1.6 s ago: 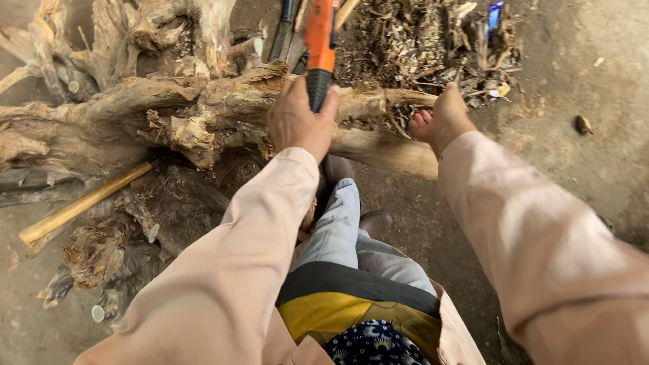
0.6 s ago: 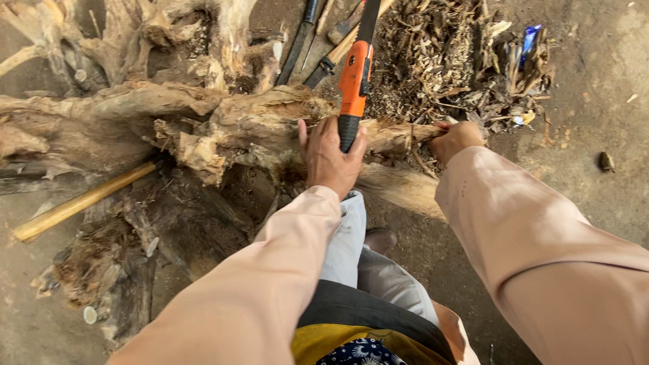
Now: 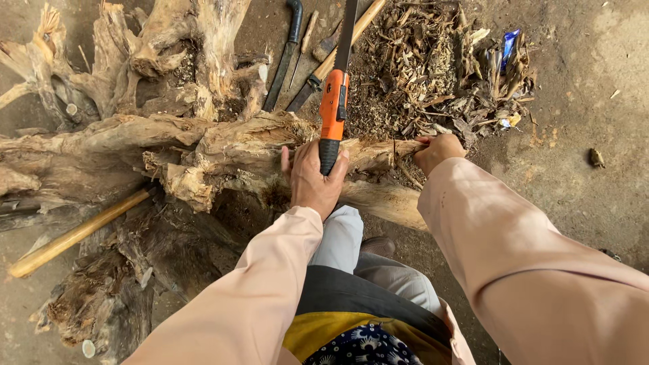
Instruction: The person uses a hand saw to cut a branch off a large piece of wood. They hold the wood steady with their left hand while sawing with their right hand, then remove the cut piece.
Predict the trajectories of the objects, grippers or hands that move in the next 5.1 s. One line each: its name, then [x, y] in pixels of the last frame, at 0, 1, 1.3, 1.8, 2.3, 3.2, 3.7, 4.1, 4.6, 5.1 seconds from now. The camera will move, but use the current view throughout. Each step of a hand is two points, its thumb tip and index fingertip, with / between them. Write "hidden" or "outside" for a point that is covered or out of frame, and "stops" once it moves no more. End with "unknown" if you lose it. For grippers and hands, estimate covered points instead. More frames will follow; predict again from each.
orange and black hand saw: [334, 114] [402, 141] [454, 201] [435, 252] [396, 204] [403, 207] [396, 205] [398, 213] [396, 224] [392, 217]
left hand: [346, 153]/[337, 154] [383, 195]/[376, 162] [425, 293]/[431, 230] [308, 192]/[306, 134] [307, 193]/[306, 134] [308, 196]/[310, 136] [311, 198]/[311, 138] stops
right hand: [444, 136]/[438, 128] [399, 195]/[384, 190] [446, 238]/[434, 229] [448, 301]/[418, 300] [410, 233]/[390, 237] [417, 236]/[398, 238] [410, 235]/[390, 243] [412, 240]/[398, 257] [409, 255]/[394, 275] [405, 242]/[391, 264]

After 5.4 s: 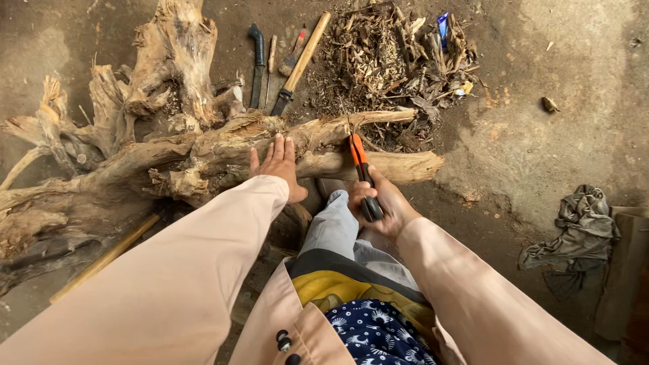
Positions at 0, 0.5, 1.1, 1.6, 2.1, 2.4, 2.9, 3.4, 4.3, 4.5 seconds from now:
orange and black hand saw: [358, 154] [357, 149] [358, 145] [366, 158] [366, 161] [361, 147] [355, 141] [355, 140] [362, 152] [361, 150]
left hand: [302, 193]/[286, 138] [302, 192]/[288, 137] [306, 192]/[291, 137] [308, 194]/[293, 139] [319, 178]/[295, 137] [351, 130]/[381, 158] [368, 141]/[377, 149] [370, 143]/[374, 152] [383, 163]/[384, 170] [385, 171]/[386, 181]
right hand: [370, 163]/[365, 182] [363, 160]/[351, 163] [370, 165]/[358, 166] [372, 170]/[369, 170] [377, 168]/[369, 173] [357, 145]/[348, 149] [356, 144]/[353, 142] [353, 139]/[343, 144] [375, 162]/[359, 167] [377, 167]/[363, 173]

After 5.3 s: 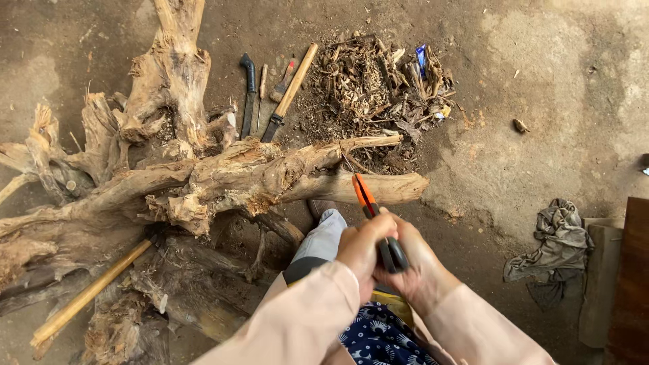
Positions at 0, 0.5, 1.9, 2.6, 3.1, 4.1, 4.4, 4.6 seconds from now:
orange and black hand saw: [363, 192] [362, 194] [360, 186] [355, 167] [356, 179] [391, 238] [414, 234] [336, 159]
left hand: [386, 229]/[389, 239] [385, 230]/[383, 238] [383, 210]/[383, 224] [380, 183]/[380, 190] [375, 199]/[377, 210] [433, 298]/[430, 312] [450, 280]/[454, 309] [359, 189]/[373, 198]
right hand: [379, 210]/[370, 224] [377, 204]/[367, 215] [378, 192]/[368, 207] [364, 179]/[348, 187] [365, 187]/[351, 195] [418, 264]/[413, 288] [407, 266]/[402, 288] [388, 214]/[383, 231]

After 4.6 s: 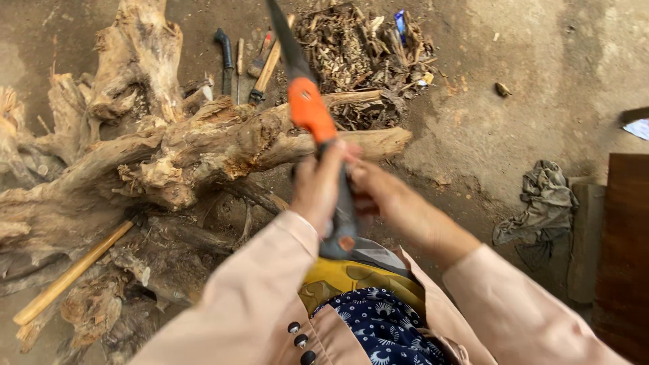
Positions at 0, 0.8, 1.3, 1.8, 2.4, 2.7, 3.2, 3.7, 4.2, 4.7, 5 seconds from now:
orange and black hand saw: [312, 114] [255, 100] [258, 100] [268, 94] [267, 102] [254, 111] [265, 123] [382, 93] [376, 29] outside outside
short piece of branch: [353, 97] [345, 120] [349, 120] [358, 117] [325, 91] [363, 75] [398, 86] [358, 59] [328, 86] stops
left hand: [337, 142]/[354, 154] [284, 128]/[273, 123] [285, 132]/[276, 128] [291, 127]/[282, 123] [289, 135]/[280, 134] [281, 143]/[273, 136] [312, 145]/[297, 143] [428, 110]/[411, 119] [420, 61]/[386, 75] outside outside
right hand: [369, 167]/[365, 186] [376, 107]/[364, 107] [369, 110]/[366, 112] [372, 105]/[366, 106] [296, 46]/[294, 58] [328, 40]/[332, 39] [398, 66]/[401, 63] [390, 10]/[387, 17] [407, 35]/[398, 75] outside outside

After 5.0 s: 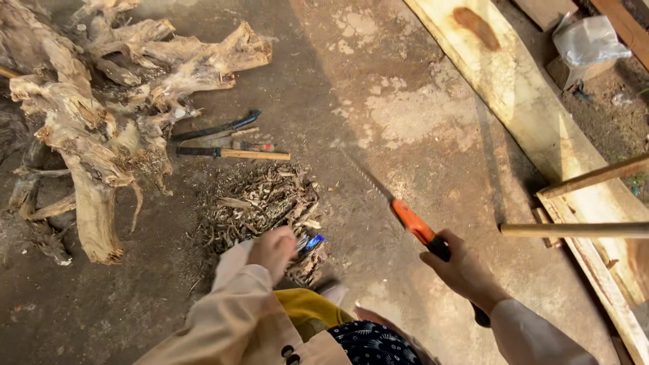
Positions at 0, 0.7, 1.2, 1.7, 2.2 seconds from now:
orange and black hand saw: [414, 223] [312, 154] [371, 57] [330, 46] [244, 72]
left hand: [289, 238]/[292, 248] [273, 216]/[281, 225] [365, 91]/[391, 91] outside [349, 43]/[314, 24]
right hand: [421, 255]/[433, 248] [348, 184]/[349, 167] [384, 88]/[386, 86] [356, 52]/[346, 72] [277, 80]/[272, 81]

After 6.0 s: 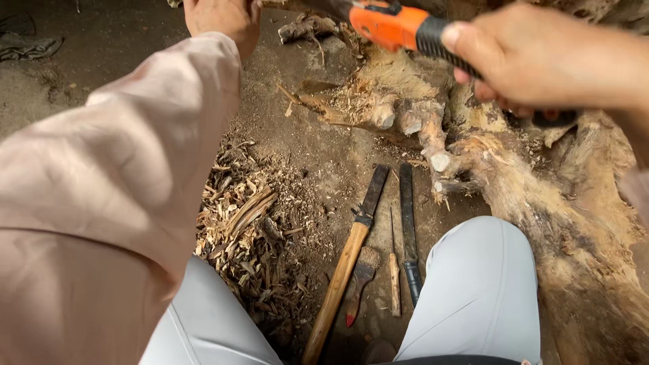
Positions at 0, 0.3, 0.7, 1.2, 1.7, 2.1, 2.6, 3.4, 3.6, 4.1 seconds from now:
orange and black hand saw: [390, 26] [316, 4] [303, 2] [307, 9] [313, 11] [312, 13] [326, 15] [370, 43] [316, 12] [311, 7]
right hand: [418, 21]/[440, 72] [350, 10]/[381, 56] [332, 11]/[367, 61] [330, 15]/[365, 62] [335, 23]/[371, 68] [347, 22]/[381, 62] [354, 22]/[390, 67] [408, 56]/[435, 95] [352, 29]/[382, 63] [343, 21]/[380, 63]

